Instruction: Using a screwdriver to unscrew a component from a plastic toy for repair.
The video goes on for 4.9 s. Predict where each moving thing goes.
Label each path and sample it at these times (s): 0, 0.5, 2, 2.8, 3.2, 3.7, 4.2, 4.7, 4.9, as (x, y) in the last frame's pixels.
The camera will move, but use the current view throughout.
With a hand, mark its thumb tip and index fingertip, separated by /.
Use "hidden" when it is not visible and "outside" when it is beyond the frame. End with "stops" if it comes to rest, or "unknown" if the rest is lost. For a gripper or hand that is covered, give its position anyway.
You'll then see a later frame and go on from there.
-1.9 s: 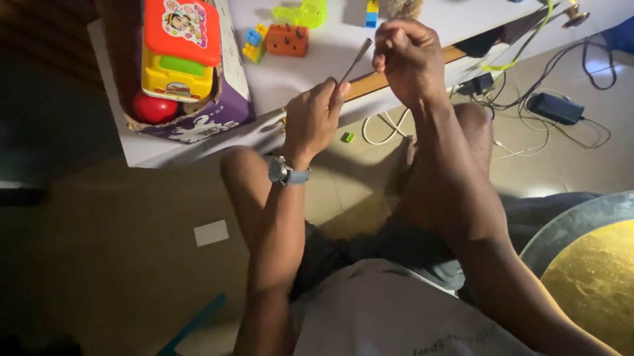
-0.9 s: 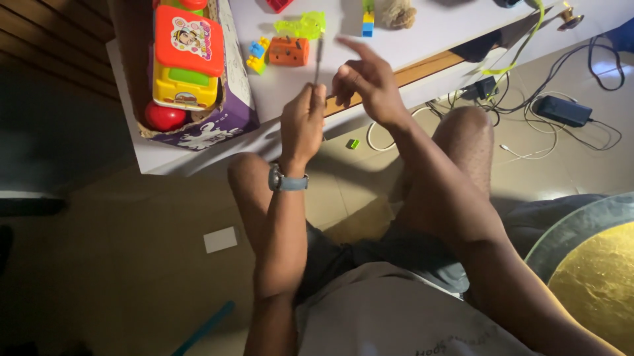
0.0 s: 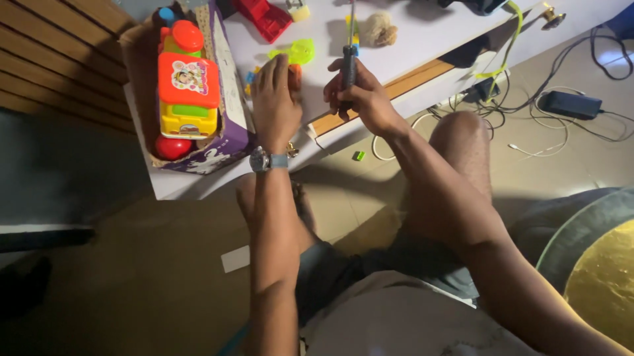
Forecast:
black-handled screwdriver: (350, 51) (335, 62) (328, 95) (328, 111) (315, 124) (305, 137) (308, 133) (306, 130) (303, 129)
orange plastic plug adapter: (290, 77) (270, 75) (240, 72) (242, 88) (236, 95) (240, 101) (243, 100) (247, 99) (241, 99)
left hand: (289, 88)/(282, 54) (250, 73)/(247, 51) (222, 65)/(238, 40) (233, 85)/(254, 56) (234, 86)/(253, 62) (242, 88)/(258, 63) (241, 86)/(257, 63) (239, 84)/(260, 65) (236, 81)/(255, 63)
right hand: (341, 95)/(332, 70) (341, 84)/(329, 80) (344, 103)/(332, 96) (346, 124)/(346, 105) (329, 141)/(332, 123) (317, 151)/(321, 134) (319, 147)/(324, 131) (319, 144)/(322, 127) (316, 143)/(319, 126)

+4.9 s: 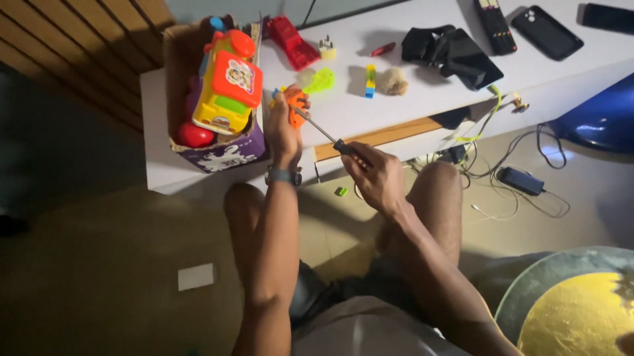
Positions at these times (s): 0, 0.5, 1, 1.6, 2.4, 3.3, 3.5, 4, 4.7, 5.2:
black-handled screwdriver: (337, 144) (338, 148) (336, 144) (354, 126) (356, 116) (355, 95) stops
orange plastic plug adapter: (295, 107) (299, 111) (287, 122) (306, 119) (295, 110) stops
left hand: (277, 95)/(294, 86) (288, 103)/(299, 92) (281, 125)/(275, 105) (290, 109)/(295, 103) (287, 105)/(287, 93) stops
right hand: (347, 158)/(350, 145) (347, 161)/(352, 150) (346, 155)/(349, 145) (367, 136)/(364, 125) (374, 124)/(368, 107) (371, 90)/(388, 74) (372, 95)/(388, 83) (365, 98)/(377, 73) (376, 84)/(382, 78) (365, 102)/(382, 81)

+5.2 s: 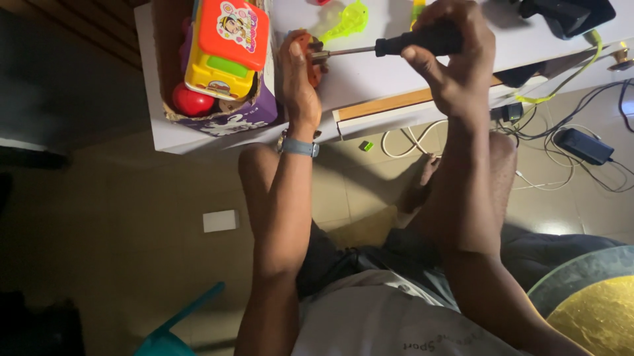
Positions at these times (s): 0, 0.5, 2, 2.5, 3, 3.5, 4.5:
black-handled screwdriver: (381, 47) (393, 45) (391, 53) (391, 51) (391, 53) (388, 51) (388, 61)
left hand: (291, 50)/(301, 32) (317, 49)/(309, 34) (307, 53)/(312, 41) (294, 60)/(306, 34) (299, 58)/(309, 37) (293, 58)/(307, 39) (300, 65)/(307, 48)
right hand: (401, 56)/(431, 23) (428, 27)/(444, 9) (426, 32)/(447, 9) (446, 22)/(442, 16) (447, 25)/(440, 21) (431, 40)/(437, 19) (429, 37)/(445, 12)

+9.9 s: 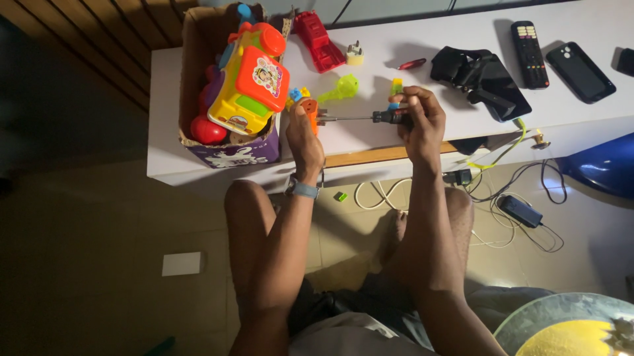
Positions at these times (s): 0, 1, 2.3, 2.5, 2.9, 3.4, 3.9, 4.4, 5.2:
right hand: (417, 98)/(409, 90) (422, 98)/(407, 95) (405, 103)/(402, 97) (410, 110)/(407, 92) (416, 106)/(410, 91) (403, 108)/(413, 90) (408, 102)/(406, 98) (408, 110)/(416, 84) (413, 103)/(410, 90)

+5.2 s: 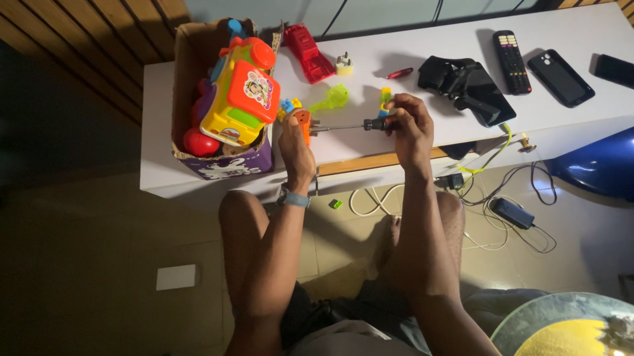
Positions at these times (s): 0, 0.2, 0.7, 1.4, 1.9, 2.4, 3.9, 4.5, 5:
right hand: (403, 110)/(399, 97) (400, 112)/(403, 93) (396, 113)/(403, 94) (395, 112)/(398, 101) (394, 118)/(403, 96) (394, 114)/(397, 104) (396, 112)/(395, 103) (396, 125)/(399, 94) (395, 119)/(404, 93)

